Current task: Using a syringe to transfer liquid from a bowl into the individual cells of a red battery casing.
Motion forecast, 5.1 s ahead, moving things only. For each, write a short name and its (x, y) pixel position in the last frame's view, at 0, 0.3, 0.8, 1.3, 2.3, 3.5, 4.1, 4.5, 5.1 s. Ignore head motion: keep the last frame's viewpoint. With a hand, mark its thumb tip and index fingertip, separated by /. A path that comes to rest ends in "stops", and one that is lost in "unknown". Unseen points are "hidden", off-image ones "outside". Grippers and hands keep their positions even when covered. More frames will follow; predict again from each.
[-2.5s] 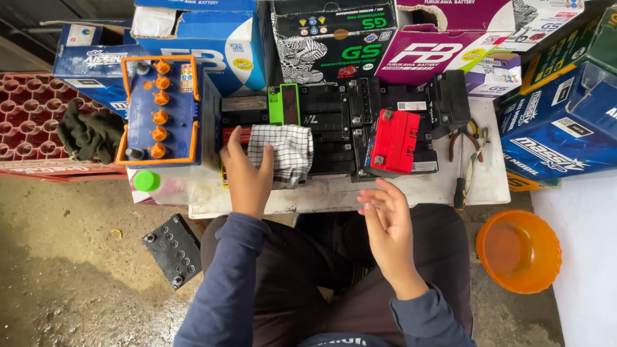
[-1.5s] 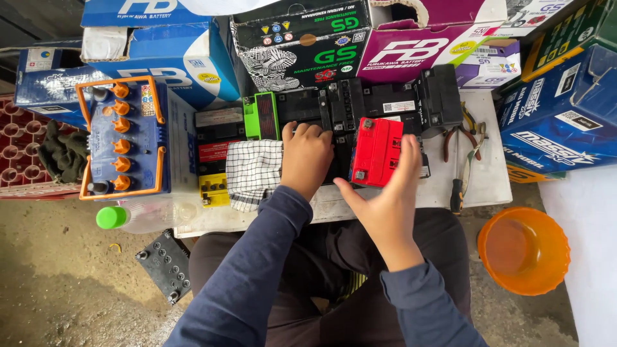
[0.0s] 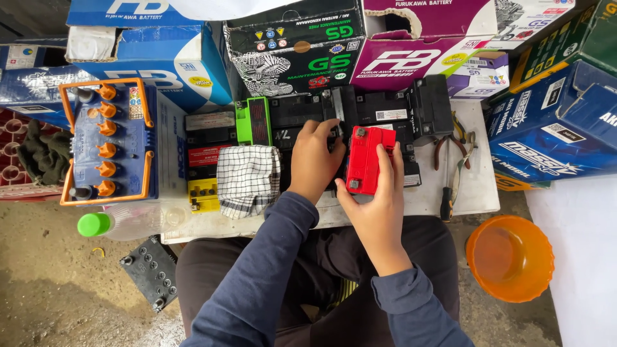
red battery casing: (369, 161) (370, 159) (369, 160) (371, 161) (388, 173) (366, 167) (360, 170) (353, 171) (351, 168)
black and yellow screwdriver: (446, 187) (446, 187) (446, 187) (446, 187) (446, 187) (448, 182) (473, 219) (432, 240) (408, 230)
red cell cap strip: (372, 160) (372, 158) (372, 159) (374, 160) (389, 172) (369, 167) (361, 169) (355, 170) (354, 168)
left hand: (338, 143)/(337, 123) (341, 134)/(343, 114) (344, 131)/(345, 97) (343, 132)/(343, 100) (385, 218)/(356, 176) (362, 196)/(348, 140) (358, 195)/(324, 132) (342, 201)/(328, 150) (338, 197)/(338, 143)
right hand: (338, 181)/(380, 146) (338, 181)/(379, 145) (338, 183)/(379, 145) (339, 183)/(381, 145) (387, 238)/(432, 215) (443, 209)/(463, 196) (479, 249)/(490, 231) (446, 301)/(460, 275) (427, 283)/(433, 257)

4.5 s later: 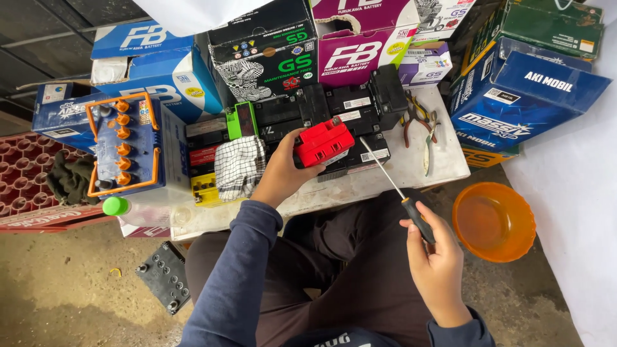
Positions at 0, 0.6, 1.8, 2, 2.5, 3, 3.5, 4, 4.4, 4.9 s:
red battery casing: (324, 143) (322, 141) (330, 140) (332, 141) (335, 139) stops
black and yellow screwdriver: (398, 192) (374, 182) (378, 178) (379, 177) (373, 178) (375, 177) (370, 178) stops
red cell cap strip: (325, 142) (324, 140) (332, 139) (334, 140) (337, 138) stops
left hand: (320, 170)/(303, 131) (317, 169)/(309, 123) (323, 165)/(313, 123) (323, 167)/(316, 124) (318, 164)/(315, 128) stops
right hand: (409, 231)/(416, 207) (387, 214)/(386, 189) (385, 198)/(384, 177) (387, 196)/(384, 175) (376, 199)/(374, 177) (380, 194)/(375, 172) (372, 198)/(369, 176) stops

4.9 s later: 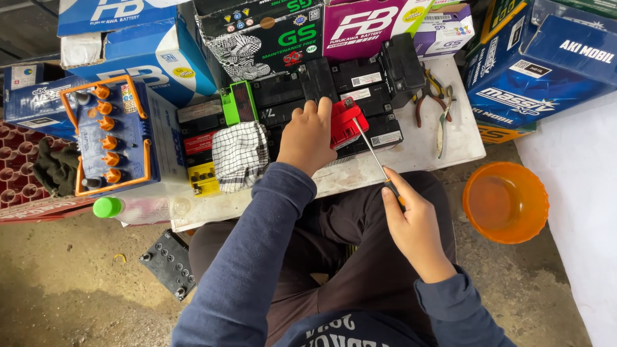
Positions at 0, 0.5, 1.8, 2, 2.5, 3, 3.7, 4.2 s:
red battery casing: (345, 123) (344, 124) (333, 130) stops
black and yellow screwdriver: (381, 167) (375, 163) (376, 168) (375, 169) (368, 172) (363, 174) (358, 173) (356, 176)
red cell cap strip: (345, 119) (345, 117) (334, 124) stops
left hand: (323, 148)/(323, 113) (324, 150)/(322, 114) (333, 155)/(310, 113) stops
right hand: (385, 193)/(382, 169) (377, 188)/(377, 166) (385, 193)/(380, 171) (382, 193)/(378, 171) (379, 198)/(371, 171) (370, 200)/(366, 176) stops

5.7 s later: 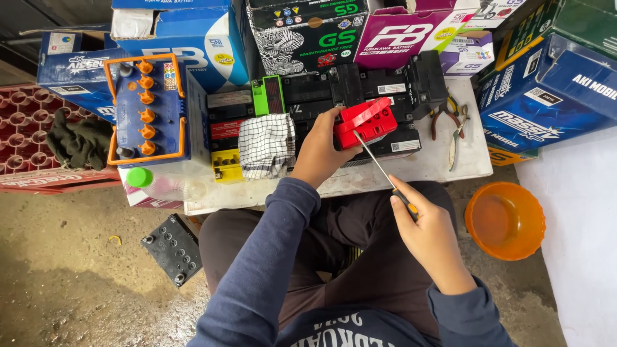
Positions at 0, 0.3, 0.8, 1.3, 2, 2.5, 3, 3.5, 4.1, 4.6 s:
black and yellow screwdriver: (386, 175) (381, 174) (376, 175) (370, 176) (380, 172) (417, 148) (399, 121) stops
red cell cap strip: (367, 114) (367, 114) (368, 113) (368, 113) (366, 101) stops
right hand: (396, 203)/(391, 177) (393, 197)/(385, 172) (384, 199)/(379, 179) (373, 202)/(373, 180) (384, 199)/(383, 180) (417, 181)/(426, 156) (403, 143)/(404, 123) (424, 175)/(449, 155) (456, 175)/(477, 163) (464, 143)/(468, 129)

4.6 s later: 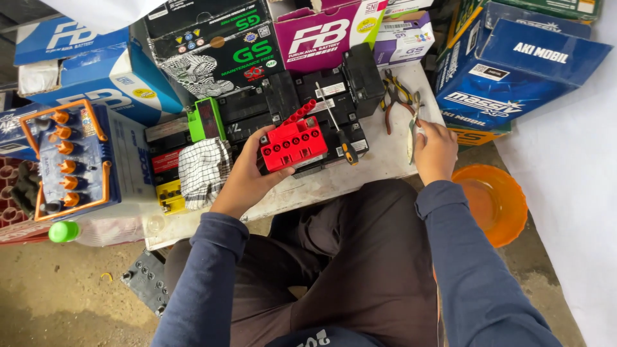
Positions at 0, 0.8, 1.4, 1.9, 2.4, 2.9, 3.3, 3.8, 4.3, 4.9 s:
small black battery: (362, 76) (362, 76) (362, 76) (362, 76) (362, 76) (362, 76) (364, 78) (363, 79) (384, 87) (375, 207)
small clear syringe: hidden (394, 178) (372, 191) (375, 194) (374, 199) (382, 133) (388, 86) (392, 88) (423, 93) (417, 216)
left hand: (295, 173)/(273, 127) (301, 173)/(257, 130) (295, 174)/(261, 133) (294, 175)/(258, 131) (295, 167)/(265, 124) (296, 164)/(269, 126) (296, 160)/(269, 124) (293, 163)/(269, 125) (292, 165)/(267, 123) (292, 170)/(266, 131)
right hand: (419, 136)/(420, 122) (385, 187)/(398, 166) (365, 192)/(362, 185) (359, 192)/(366, 178) (358, 190)/(365, 174) (346, 107)/(395, 80) (352, 105)/(381, 98) (347, 99)/(381, 89) (377, 100)/(412, 93) (377, 228)/(397, 199)

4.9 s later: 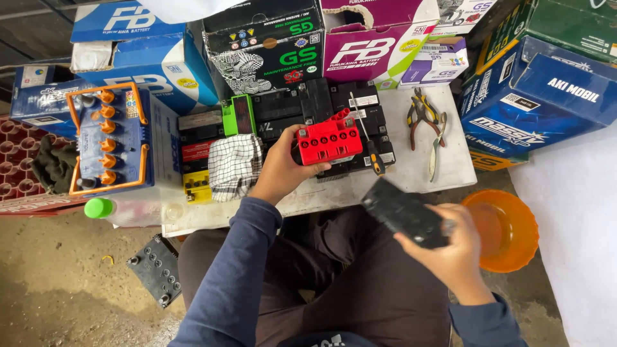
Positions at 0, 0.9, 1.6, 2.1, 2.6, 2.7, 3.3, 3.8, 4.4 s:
red battery casing: (329, 142) (320, 139) (324, 138) (325, 139) (319, 182) (324, 189) stops
red cell cap strip: (340, 115) (340, 115) (340, 115) (340, 115) (340, 115) (340, 115) (340, 115) (325, 127) (321, 114)
small black battery: (405, 214) (326, 200) (329, 194) (324, 190) (346, 201) (352, 207) hidden hidden hidden
small clear syringe: (447, 227) (353, 194) (362, 193) (356, 191) (360, 192) (360, 190) (363, 193) (342, 119) (337, 117)
left hand: (326, 169)/(305, 129) (323, 166)/(299, 127) (326, 164)/(301, 127) (329, 165)/(302, 126) (325, 212)/(296, 163) (326, 219)/(300, 170) (324, 223)/(300, 166) (318, 219)/(301, 170) (316, 218)/(301, 173)
right hand: (404, 235)/(429, 209) (337, 218)/(341, 183) (336, 208)/(358, 189) (333, 207)/(354, 185) (335, 206)/(358, 183) (332, 204)/(356, 183) (354, 210)/(361, 187) (344, 130)/(339, 106) (325, 128)/(341, 130)

